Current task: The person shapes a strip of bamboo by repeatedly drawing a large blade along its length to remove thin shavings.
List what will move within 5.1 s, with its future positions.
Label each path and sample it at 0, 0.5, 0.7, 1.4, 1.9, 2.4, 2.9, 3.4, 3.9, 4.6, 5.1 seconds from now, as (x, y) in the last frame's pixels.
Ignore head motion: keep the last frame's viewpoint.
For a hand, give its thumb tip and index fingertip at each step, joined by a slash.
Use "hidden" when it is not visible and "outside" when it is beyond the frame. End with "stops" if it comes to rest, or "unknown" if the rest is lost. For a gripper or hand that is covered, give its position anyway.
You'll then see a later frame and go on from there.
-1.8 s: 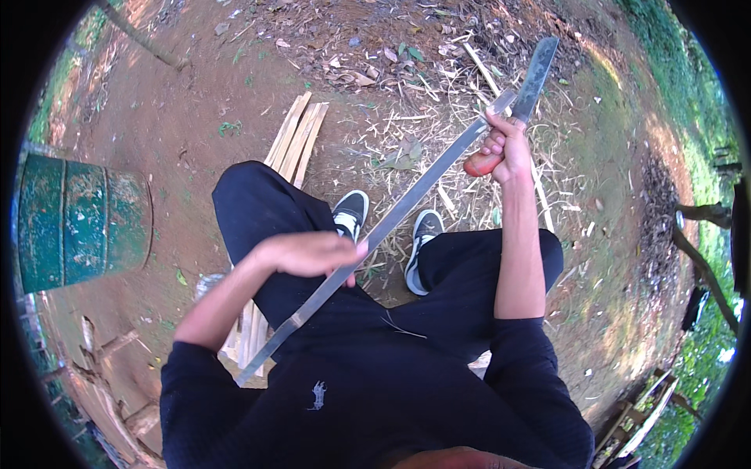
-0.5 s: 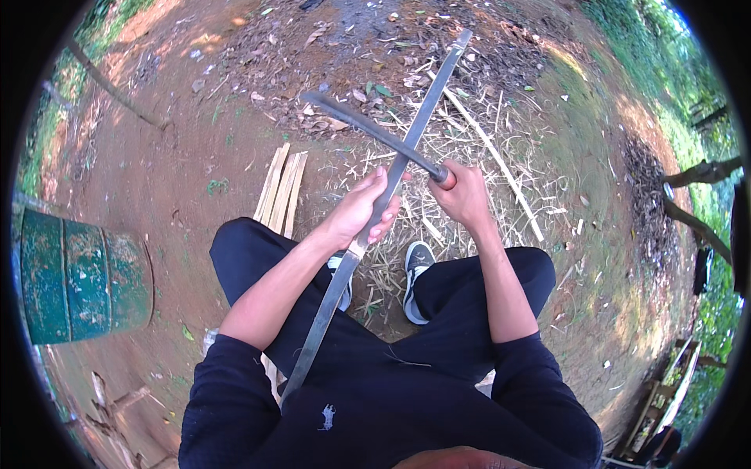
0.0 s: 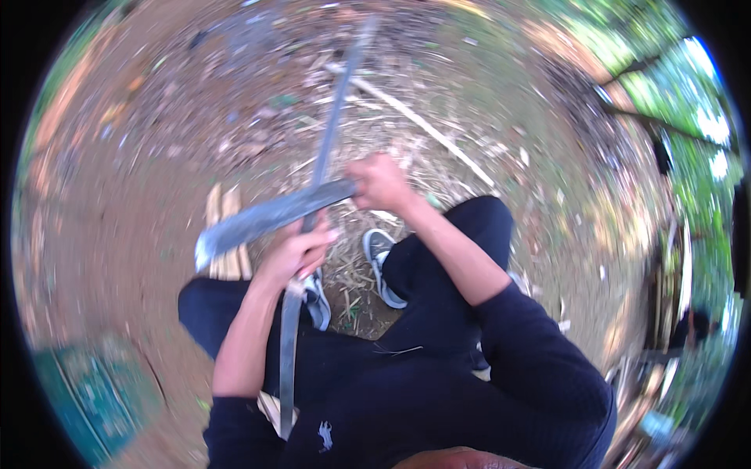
machete with reddish wooden handle: (293, 208) (369, 111) (313, 180) (290, 155) (323, 135) (364, 102) (377, 100) (377, 115) (404, 108) (338, 113) (305, 151)
long bamboo strip with dark green skin: (307, 223) (352, 198) (341, 186) (287, 240) (284, 237) (303, 241) (306, 244) (300, 248) (297, 249) (237, 246) (261, 252)
left hand: (332, 234)/(325, 221) (354, 230)/(355, 212) (343, 220)/(344, 199) (310, 246)/(298, 223) (309, 251)/(295, 225) (328, 258)/(316, 233) (327, 254)/(322, 229) (326, 252)/(314, 241) (290, 206)/(321, 208) (198, 174)/(217, 158) (234, 167)/(254, 162)
right hand: (351, 191)/(357, 181) (408, 155)/(409, 159) (375, 184)/(382, 185) (351, 171)/(354, 168) (366, 161)/(373, 165) (392, 148)/(392, 151) (397, 147)/(399, 153) (402, 143)/(406, 149) (393, 146)/(399, 150) (366, 157)/(381, 162) (353, 175)/(369, 177)

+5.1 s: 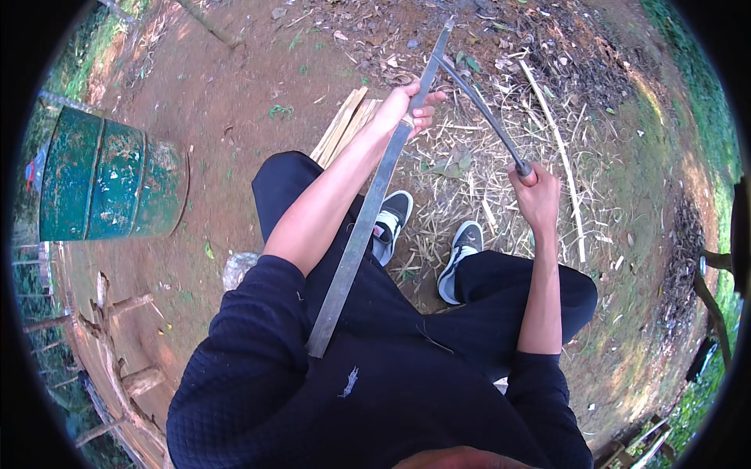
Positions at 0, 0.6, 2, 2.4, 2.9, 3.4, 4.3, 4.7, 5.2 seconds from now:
machete with reddish wooden handle: (488, 117) (480, 122) (588, 147) (590, 139) (562, 123) (559, 102) (484, 143) (467, 155) (465, 166)
long bamboo strip with dark green skin: (387, 166) (394, 179) (439, 117) (435, 144) (426, 165) (423, 145) (437, 213) (425, 218) (435, 228)
left hand: (418, 81)/(438, 91) (414, 85)/(434, 90) (402, 104)/(410, 95) (348, 150)/(388, 153) (426, 145)/(418, 150) (448, 119)/(434, 148) (463, 166)/(477, 197) (468, 166)/(483, 182) (484, 189)/(483, 193)
right hand: (514, 168)/(522, 179) (501, 166)/(516, 182) (557, 137)/(556, 150) (549, 135)/(549, 148) (514, 130)/(516, 141) (529, 145)/(526, 172) (528, 183)/(535, 184) (515, 187)/(523, 185) (509, 191)/(516, 189)

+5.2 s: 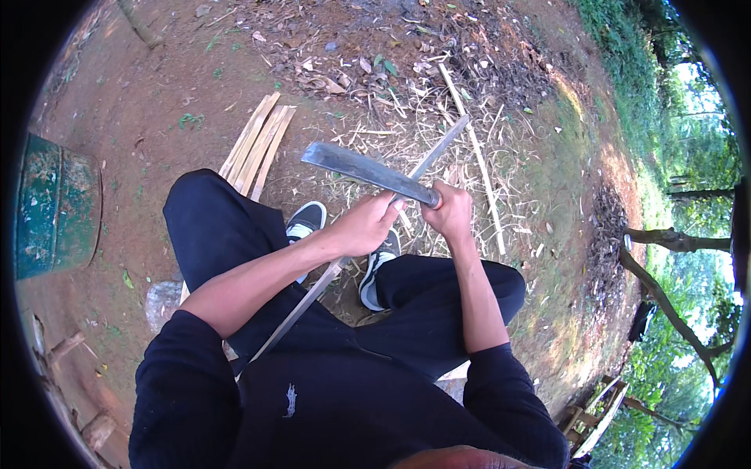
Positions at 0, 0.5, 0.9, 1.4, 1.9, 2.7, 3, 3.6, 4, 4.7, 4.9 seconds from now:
machete with reddish wooden handle: (381, 176) (507, 149) (457, 154) (377, 164) (511, 142) (356, 161) (347, 172) (513, 138) (413, 134) (505, 144) (470, 122)
long bamboo strip with dark green skin: (354, 244) (354, 242) (338, 234) (340, 247) (335, 239) (337, 246) (337, 247) (339, 239) (341, 244) (331, 242) (337, 245)
left hand: (403, 201)/(402, 204) (404, 200)/(408, 208) (380, 164)/(395, 184) (389, 180)/(392, 203) (381, 171)/(387, 191) (388, 174)/(382, 209) (384, 175)/(383, 201) (387, 169)/(393, 193) (395, 180)/(393, 202) (382, 186)/(377, 204) (388, 187)/(391, 202)
right hand: (427, 198)/(434, 196) (491, 182)/(486, 188) (451, 177)/(453, 185) (421, 186)/(427, 187) (486, 179)/(481, 188) (398, 197)/(407, 196) (399, 200)/(408, 197) (483, 173)/(480, 184) (447, 173)/(453, 182) (489, 177)/(489, 184) (471, 168)/(475, 176)

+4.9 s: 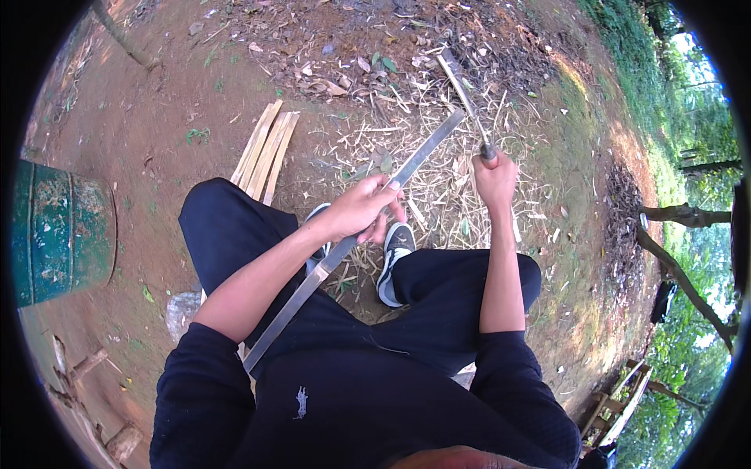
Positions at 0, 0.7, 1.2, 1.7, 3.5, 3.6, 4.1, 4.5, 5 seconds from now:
machete with reddish wooden handle: (472, 110) (490, 137) (470, 106) (411, 138) (518, 121) (523, 122) (531, 128) (483, 113) (355, 161)
long bamboo strip with dark green skin: (347, 243) (339, 243) (344, 241) (347, 236) (367, 229) (365, 228) (362, 226) (355, 232) (344, 233)
left hand: (394, 182)/(398, 197) (387, 198)/(379, 209) (389, 184)/(398, 200) (388, 179)/(396, 197) (401, 196)/(405, 212) (399, 194)/(402, 210) (396, 189)/(400, 205) (389, 179)/(399, 199) (388, 187)/(389, 197)
right hand: (478, 157)/(482, 165) (500, 168)/(501, 178) (471, 161)/(474, 170) (457, 171)/(465, 178) (481, 152)/(490, 126) (483, 152)/(487, 130) (486, 156)/(485, 163) (460, 163)/(469, 182) (417, 192)/(425, 193)

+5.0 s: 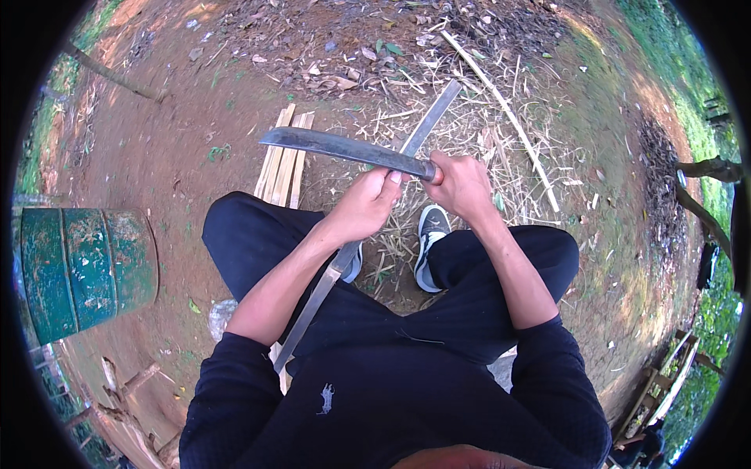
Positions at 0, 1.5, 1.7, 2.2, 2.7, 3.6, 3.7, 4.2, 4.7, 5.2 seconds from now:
machete with reddish wooden handle: (364, 152) (379, 141) (490, 105) (406, 90) (363, 155) (409, 103) (383, 131) (368, 148) (504, 98) (370, 142)
long bamboo strip with dark green skin: (363, 226) (357, 234) (367, 238) (365, 223) (372, 221) (371, 213) (369, 212) (367, 217) (365, 210) (360, 212)
left hand: (398, 174)/(404, 183) (394, 182)/(395, 187) (400, 174)/(406, 178) (397, 165)/(407, 165) (407, 184)/(407, 192) (403, 165)/(409, 180) (399, 164)/(405, 179) (398, 171)/(399, 184) (390, 158)/(399, 175) (385, 159)/(399, 168)
right hand: (432, 173)/(441, 173) (445, 159)/(446, 157) (498, 141)/(496, 152) (457, 143)/(461, 148) (435, 179)/(440, 174) (460, 154)/(461, 158) (449, 162)/(453, 165) (439, 167)/(441, 165) (490, 140)/(488, 145) (439, 162)/(445, 157)

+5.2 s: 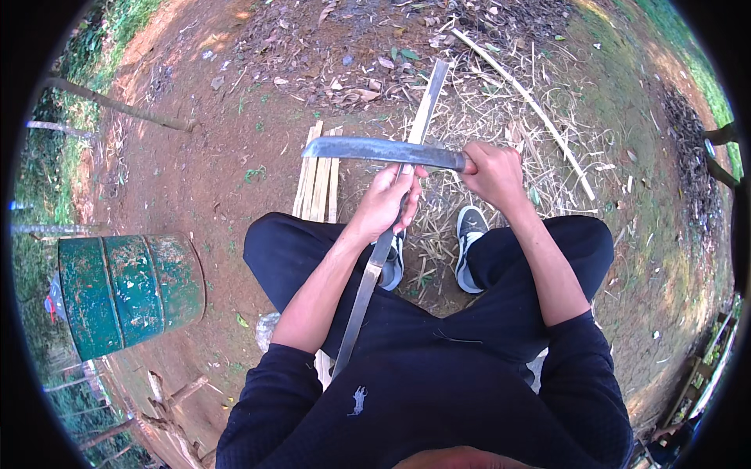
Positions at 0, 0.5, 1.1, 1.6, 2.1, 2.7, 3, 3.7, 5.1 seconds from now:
machete with reddish wooden handle: (394, 151) (397, 154) (394, 153) (431, 137) (440, 146) (560, 115) (519, 99) (400, 156) (419, 147)
long bamboo strip with dark green skin: (391, 220) (391, 221) (392, 221) (389, 218) (382, 233) (380, 241) (379, 232) (395, 238) (388, 245)
left hand: (409, 167)/(425, 174) (407, 166)/(423, 173) (411, 170)/(422, 183) (408, 153)/(416, 169) (408, 160)/(413, 176) (401, 186)/(406, 200) (410, 179)/(425, 180) (428, 174)/(440, 188) (418, 189)/(425, 200)
right hand: (464, 163)/(469, 157) (444, 172)/(470, 156) (466, 167)/(471, 163) (484, 148)/(490, 150) (488, 145)/(493, 147) (538, 139)/(541, 139) (511, 131)/(517, 136) (470, 167)/(475, 161) (485, 156)/(489, 152)

